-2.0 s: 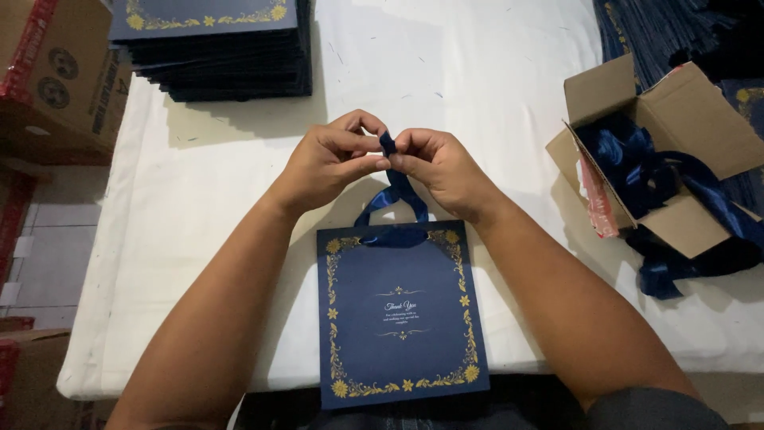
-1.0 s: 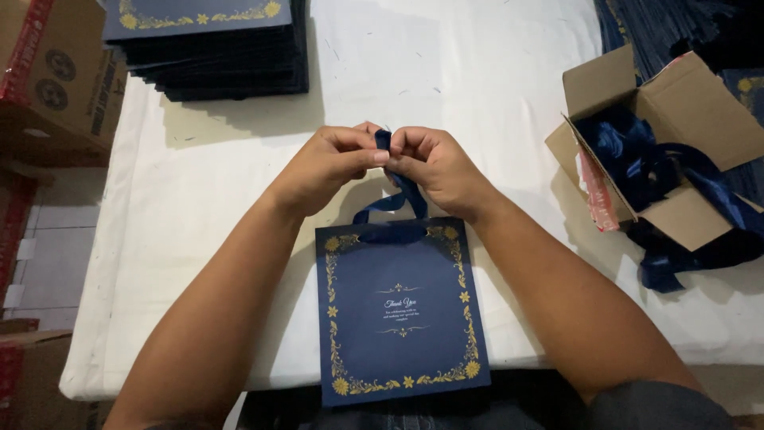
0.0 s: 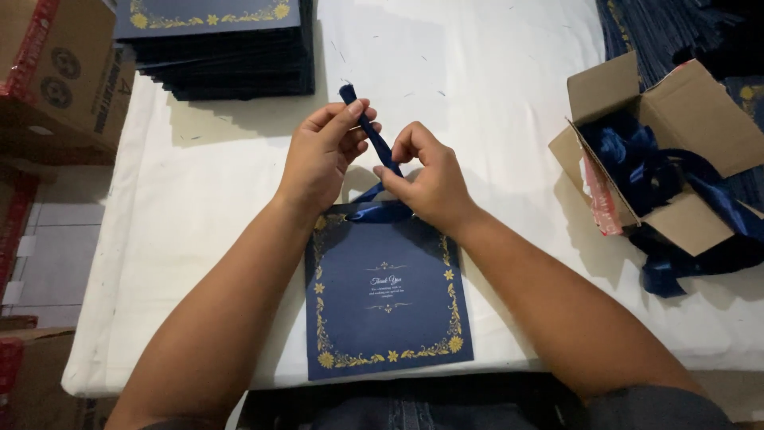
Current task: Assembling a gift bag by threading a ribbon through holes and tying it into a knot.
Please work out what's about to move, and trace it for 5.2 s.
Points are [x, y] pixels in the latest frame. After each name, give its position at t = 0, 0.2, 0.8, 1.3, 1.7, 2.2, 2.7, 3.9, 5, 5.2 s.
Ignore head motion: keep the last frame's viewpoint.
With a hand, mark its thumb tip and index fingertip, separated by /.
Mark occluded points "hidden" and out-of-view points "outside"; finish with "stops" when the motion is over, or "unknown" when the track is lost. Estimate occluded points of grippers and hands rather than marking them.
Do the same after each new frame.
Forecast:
navy gift bag with gold floral border: [387, 288] [385, 283] [386, 249] [393, 212] [390, 229] [383, 236] [384, 237] [389, 236] [393, 246] [395, 248]
navy satin ribbon: [384, 155] [377, 149] [364, 131] [391, 143] [377, 152] [382, 142] [388, 144] [400, 141] [396, 138] [393, 132]
left hand: [360, 103]/[364, 108] [350, 98]/[354, 102] [327, 78]/[319, 90] [384, 142]/[352, 58] [367, 163]/[367, 72] [387, 147]/[376, 58] [382, 139]/[370, 56] [393, 132]/[395, 132] [377, 124]/[386, 131] [376, 121]/[384, 125]
right hand: [376, 168]/[397, 159] [383, 165]/[394, 165] [393, 165]/[373, 169] [375, 129]/[398, 149] [384, 146]/[394, 164] [389, 147]/[397, 161] [391, 146]/[397, 158] [408, 138]/[406, 128] [404, 140]/[401, 137] [394, 136]/[388, 142]

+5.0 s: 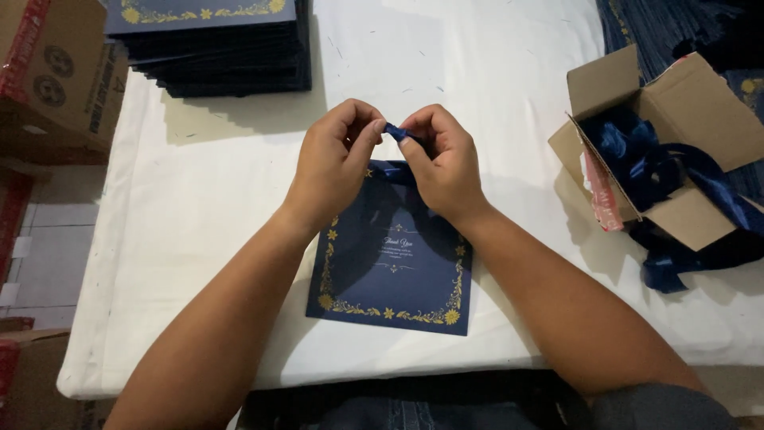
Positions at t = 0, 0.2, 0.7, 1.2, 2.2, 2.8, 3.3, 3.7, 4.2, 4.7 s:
navy gift bag with gold floral border: [394, 245] [396, 246] [391, 247] [389, 252] [381, 255] [449, 233] [530, 343] [533, 392] [511, 312] [495, 305]
navy satin ribbon: [396, 135] [393, 129] [397, 130] [403, 123] [408, 142] [479, 109] [628, 343] outside [499, 330] [497, 344]
left hand: [377, 120]/[386, 127] [376, 118]/[383, 122] [389, 121]/[390, 117] [400, 145]/[400, 86] [406, 149]/[411, 155] [401, 188]/[384, 175] [471, 380]/[465, 339] [493, 426]/[451, 360] [486, 370]/[445, 337] [458, 340]/[419, 314]
right hand: [404, 137]/[401, 134] [394, 133]/[387, 139] [399, 135]/[387, 145] [400, 125]/[392, 124] [418, 112]/[420, 120] [576, 7]/outside outside outside/[489, 366] [488, 402]/[517, 310] [513, 394]/[517, 325]

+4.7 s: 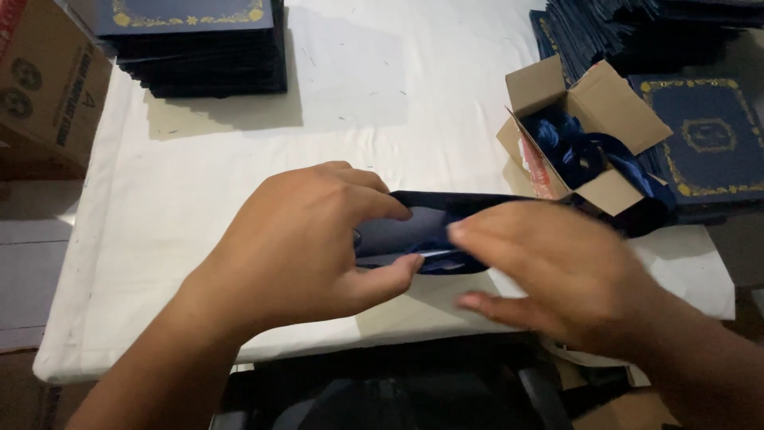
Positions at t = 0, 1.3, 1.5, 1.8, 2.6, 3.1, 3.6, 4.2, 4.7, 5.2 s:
navy gift bag with gold floral border: [442, 231] [456, 218] [451, 234] [445, 243] [445, 232] [404, 181] [386, 185] [382, 211] [382, 213] [388, 211]
navy satin ribbon: [444, 260] [457, 234] [459, 255] [463, 267] [460, 251] [393, 117] hidden hidden hidden hidden
navy satin ribbon: hidden hidden hidden hidden hidden hidden hidden hidden [665, 97] [515, 41]
left hand: [413, 260]/[383, 250] [415, 219]/[388, 236] [415, 253]/[421, 246] [415, 269]/[422, 233] [439, 283]/[375, 250] [364, 125]/[360, 111] [211, 89]/[213, 63] [393, 194]/[397, 146] [395, 194]/[398, 147] [397, 199]/[381, 111]
right hand: [460, 304]/[456, 238] [500, 257]/[532, 206] [487, 273]/[518, 218] [486, 302]/[517, 255] [481, 293]/[529, 238] [522, 197]/[560, 155] [419, 236]/[396, 195] [600, 141]/[617, 128] [684, 63]/[682, 58] [507, 52]/[526, 35]

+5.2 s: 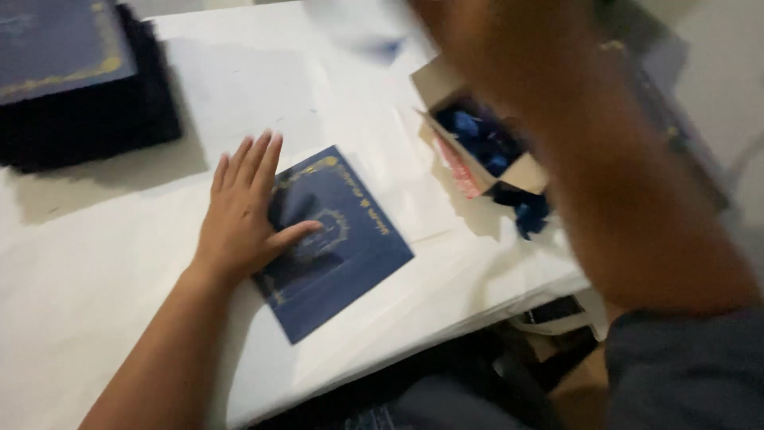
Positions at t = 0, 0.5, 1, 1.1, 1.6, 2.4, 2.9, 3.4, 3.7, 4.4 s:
navy satin ribbon: [384, 50] [342, 262] [370, 201] [372, 198] [400, 201] [404, 191] [400, 191] [396, 187] [389, 176] [386, 172]
left hand: [320, 227]/[279, 140] [269, 196]/[275, 186] [228, 166]/[236, 165] [247, 175]/[245, 169] [303, 208]/[307, 203] [280, 184]/[275, 159] [279, 185]/[282, 178] [284, 192]/[287, 188] [286, 192]/[289, 189] [283, 193]/[288, 182]
right hand: [381, 62]/[393, 42] [319, 207]/[326, 196] [523, 251]/[523, 244] [508, 257]/[525, 226] [279, 189]/[264, 148] [296, 199]/[285, 182] [297, 179]/[292, 188] [290, 192]/[283, 177] [298, 192]/[296, 192] [301, 191]/[298, 190]

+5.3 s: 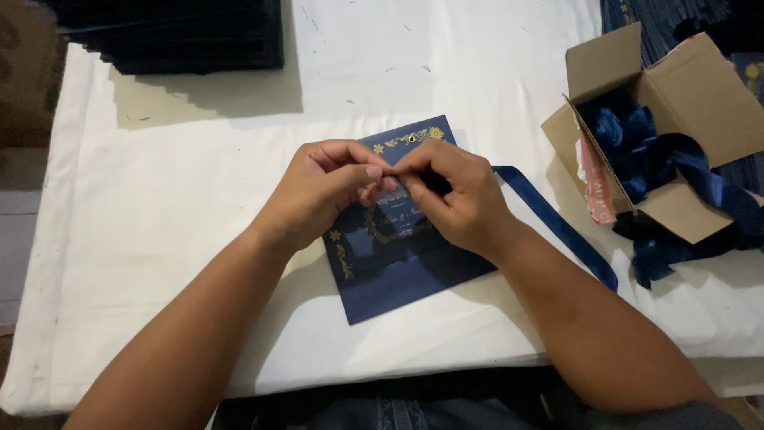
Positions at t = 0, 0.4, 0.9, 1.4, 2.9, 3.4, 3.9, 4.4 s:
navy gift bag with gold floral border: [403, 217] [403, 217] [403, 217] [403, 217] [415, 280] [415, 275] [418, 278] [408, 280]
navy satin ribbon: [516, 179] [517, 179] [515, 175] [536, 197] [510, 191] [511, 190] [518, 198] [406, 196]
left hand: [384, 171]/[390, 169] [389, 189]/[394, 183] [380, 173]/[384, 174] [383, 140]/[387, 150] [385, 195]/[398, 193] [395, 195]/[397, 190] [389, 186]/[393, 175] [320, 105]/[304, 70]
right hand: [404, 172]/[393, 174] [401, 173]/[392, 181] [404, 166]/[399, 168] [412, 157]/[413, 160] [401, 187]/[410, 194] [403, 190]/[410, 196] [393, 191]/[390, 154] [394, 213]/[398, 148]

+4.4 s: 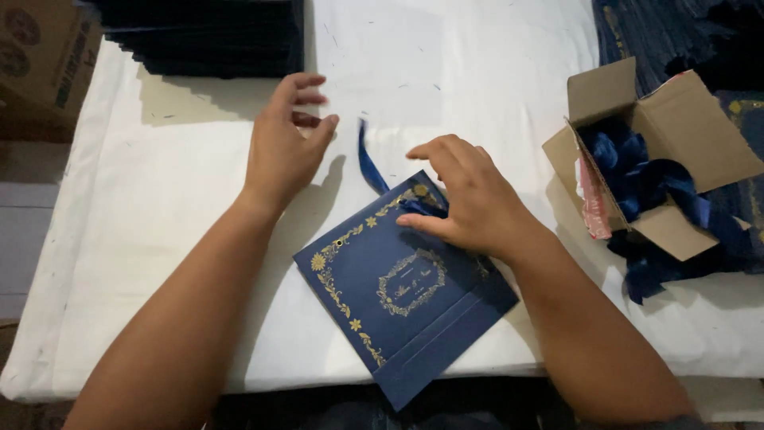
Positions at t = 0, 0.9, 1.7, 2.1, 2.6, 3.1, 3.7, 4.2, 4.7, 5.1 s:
navy satin ribbon: [412, 205] [419, 201] [385, 149] [321, 134] [395, 174] [384, 167] [422, 179] [427, 182] [431, 187] [430, 188]
left hand: [335, 116]/[323, 83] [377, 176]/[381, 171] [409, 172]/[423, 141] [211, 42]/[243, 36] [423, 185]/[438, 172] [415, 172]/[430, 165] [402, 168]/[393, 175] [404, 169]/[404, 166] [401, 172]/[404, 169] [399, 176]/[405, 169]
right hand: [400, 221]/[408, 160] [447, 194]/[419, 164] [417, 164]/[433, 129] [395, 174]/[394, 181] [434, 180]/[420, 130] [412, 184]/[393, 145] [411, 177]/[410, 163] [413, 174]/[412, 169] [416, 175]/[413, 173] [418, 173]/[413, 178]

